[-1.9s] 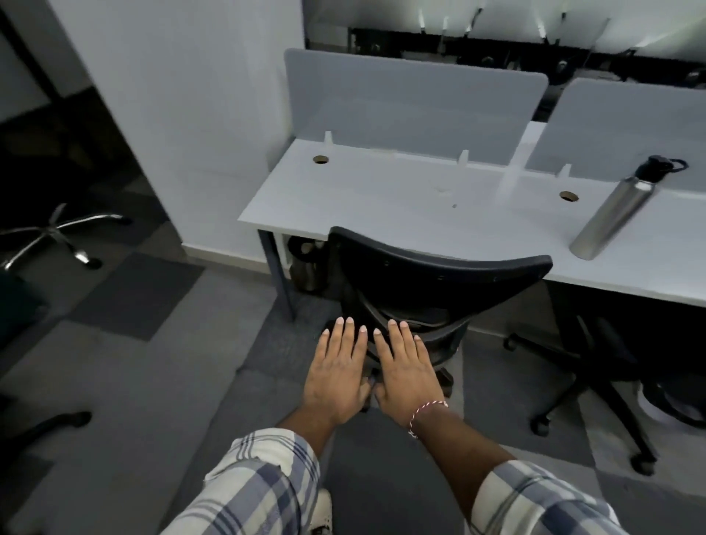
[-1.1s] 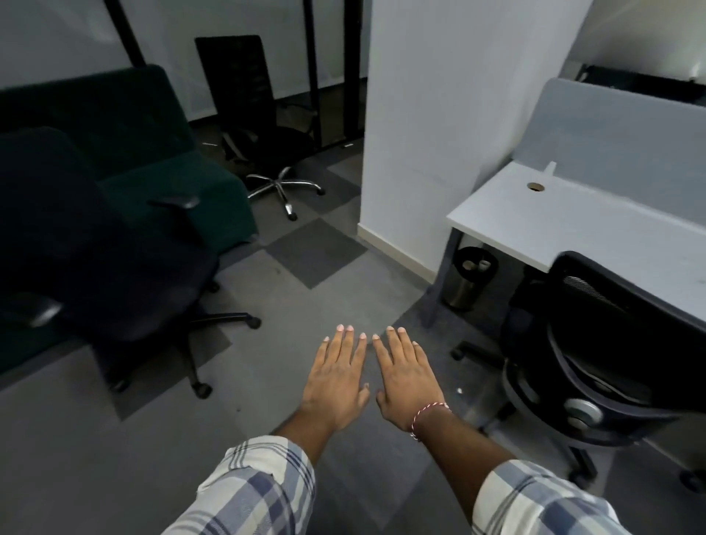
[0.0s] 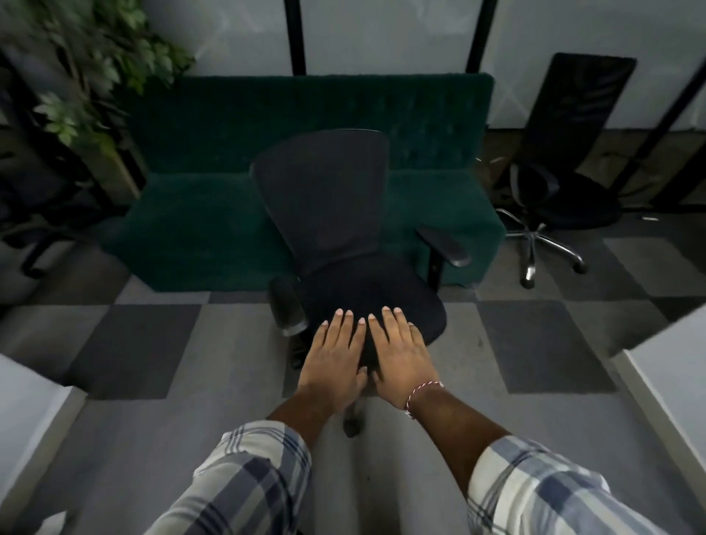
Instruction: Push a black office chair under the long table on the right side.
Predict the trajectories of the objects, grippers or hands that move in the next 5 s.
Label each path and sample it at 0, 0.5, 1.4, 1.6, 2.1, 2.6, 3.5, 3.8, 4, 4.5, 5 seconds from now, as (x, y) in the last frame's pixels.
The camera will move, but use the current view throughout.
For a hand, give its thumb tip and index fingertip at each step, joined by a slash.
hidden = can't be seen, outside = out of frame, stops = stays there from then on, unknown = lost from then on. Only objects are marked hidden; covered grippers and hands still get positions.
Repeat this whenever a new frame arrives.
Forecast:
black office chair with solid padded back: (353, 270) (353, 270) (353, 270) (353, 270) (370, 266) (354, 274) (349, 309) (346, 331) (342, 357) (354, 446) outside
left hand: (367, 360)/(360, 312) (263, 267)/(260, 228) (248, 159)/(264, 140) (261, 142)/(278, 128) (285, 142)/(304, 126) (251, 166)/(272, 164) (237, 198)/(256, 202) (243, 201)/(258, 207) (244, 216)/(256, 223) (261, 268)/(275, 277) (279, 354)/(296, 371)
right hand: (371, 367)/(372, 311) (263, 268)/(268, 229) (260, 163)/(269, 143) (270, 144)/(285, 129) (284, 148)/(310, 144) (238, 167)/(256, 159) (223, 207)/(231, 209) (224, 213)/(230, 216) (219, 227)/(224, 230) (222, 289)/(221, 295) (233, 390)/(229, 405)

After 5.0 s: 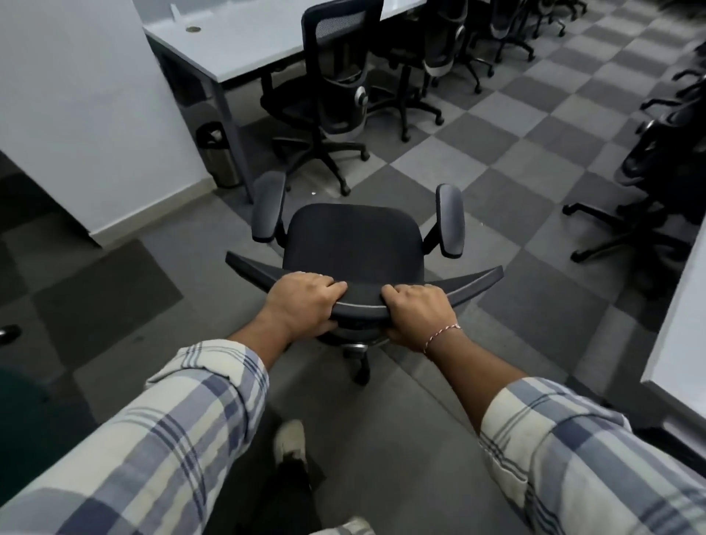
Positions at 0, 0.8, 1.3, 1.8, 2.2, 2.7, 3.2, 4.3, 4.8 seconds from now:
black office chair with solid padded back: (356, 272) (398, 173) (445, 129) (485, 102) (507, 85) (536, 73) (522, 67) (498, 80) (541, 106)
left hand: (329, 329)/(330, 298) (368, 173)/(379, 158) (422, 118)/(429, 108) (463, 88)/(473, 80) (485, 68)/(494, 62) (513, 56)/(523, 52) (495, 52)/(504, 50) (466, 67)/(485, 67) (508, 91)/(528, 92)
right hand: (384, 323)/(394, 308) (403, 191)/(414, 176) (449, 142)/(461, 127) (481, 112)/(495, 100) (495, 92)/(511, 82) (521, 76)/(537, 69) (500, 69)/(515, 65) (465, 76)/(475, 75) (498, 108)/(511, 104)

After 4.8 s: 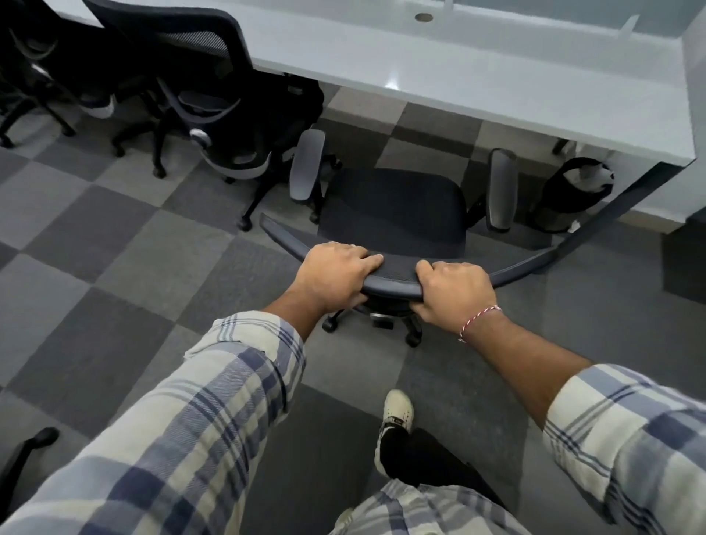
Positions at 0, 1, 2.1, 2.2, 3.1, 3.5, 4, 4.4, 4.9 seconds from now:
black office chair with solid padded back: (393, 240) (444, 129) (443, 145) (443, 145) hidden hidden hidden hidden hidden
left hand: (368, 296)/(372, 262) (420, 142)/(426, 123) (474, 299)/(518, 268) (504, 317)/(548, 289) outside outside unknown
right hand: (420, 309)/(436, 287) (453, 160)/(467, 138) (476, 317)/(526, 282) (498, 333)/(555, 303) outside outside unknown

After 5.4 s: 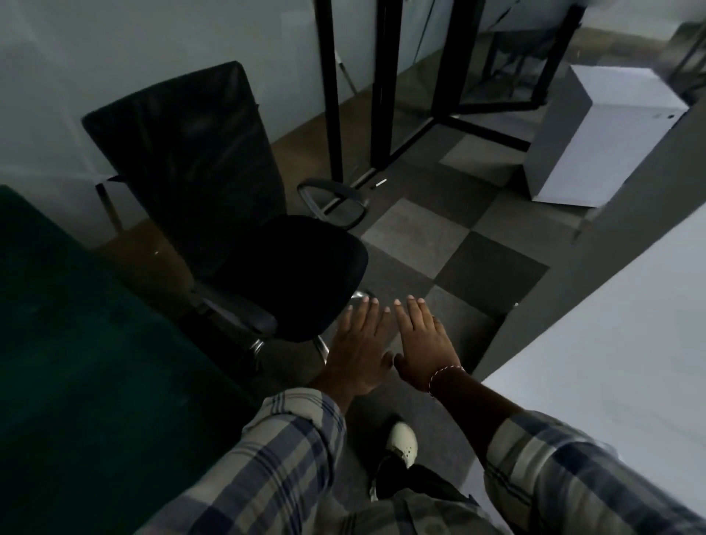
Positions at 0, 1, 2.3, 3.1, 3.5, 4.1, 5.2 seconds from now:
left hand: (391, 361)/(383, 310) (466, 187)/(473, 161) (621, 112)/(639, 97) outside outside outside outside
right hand: (393, 352)/(400, 297) (470, 190)/(485, 159) (622, 115)/(651, 96) outside outside outside outside

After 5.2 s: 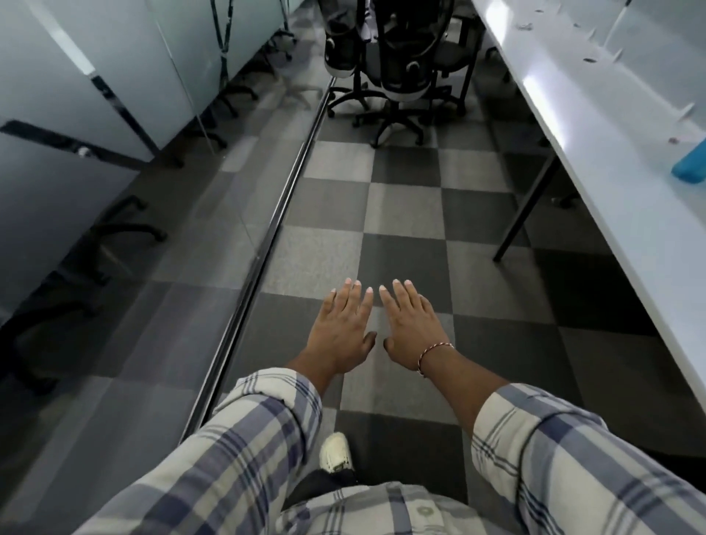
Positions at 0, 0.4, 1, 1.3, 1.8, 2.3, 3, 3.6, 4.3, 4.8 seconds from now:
left hand: (376, 330)/(368, 287) (393, 234)/(389, 202) (422, 136)/(416, 114) (415, 102)/(410, 83) (411, 59)/(407, 44) (415, 31)/(411, 19) (401, 6)/outside (409, 5)/outside (396, 5)/(393, 3) (398, 8)/(397, 6)
right hand: (388, 333)/(386, 282) (391, 234)/(400, 198) (421, 139)/(426, 113) (417, 108)/(419, 82) (412, 61)/(417, 40) (414, 33)/(418, 14) (408, 10)/outside (424, 6)/(426, 1) (413, 9)/(417, 6) (411, 18)/(420, 9)

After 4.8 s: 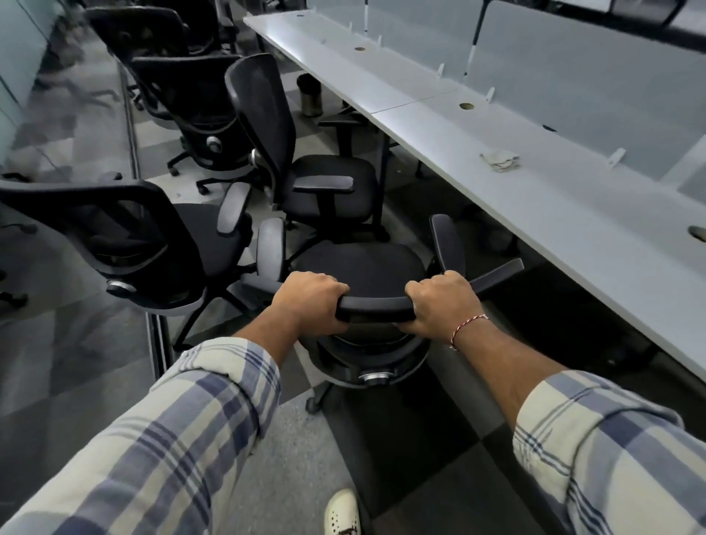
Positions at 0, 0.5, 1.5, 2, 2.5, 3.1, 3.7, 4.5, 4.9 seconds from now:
black office chair with mesh back: (364, 303) (429, 344) (510, 471) outside outside outside outside hidden hidden
left hand: (348, 319)/(337, 305) (440, 393)/(426, 366) outside/(505, 534) outside outside outside unknown
right hand: (400, 326)/(423, 306) (484, 402)/(520, 390) outside outside outside unknown

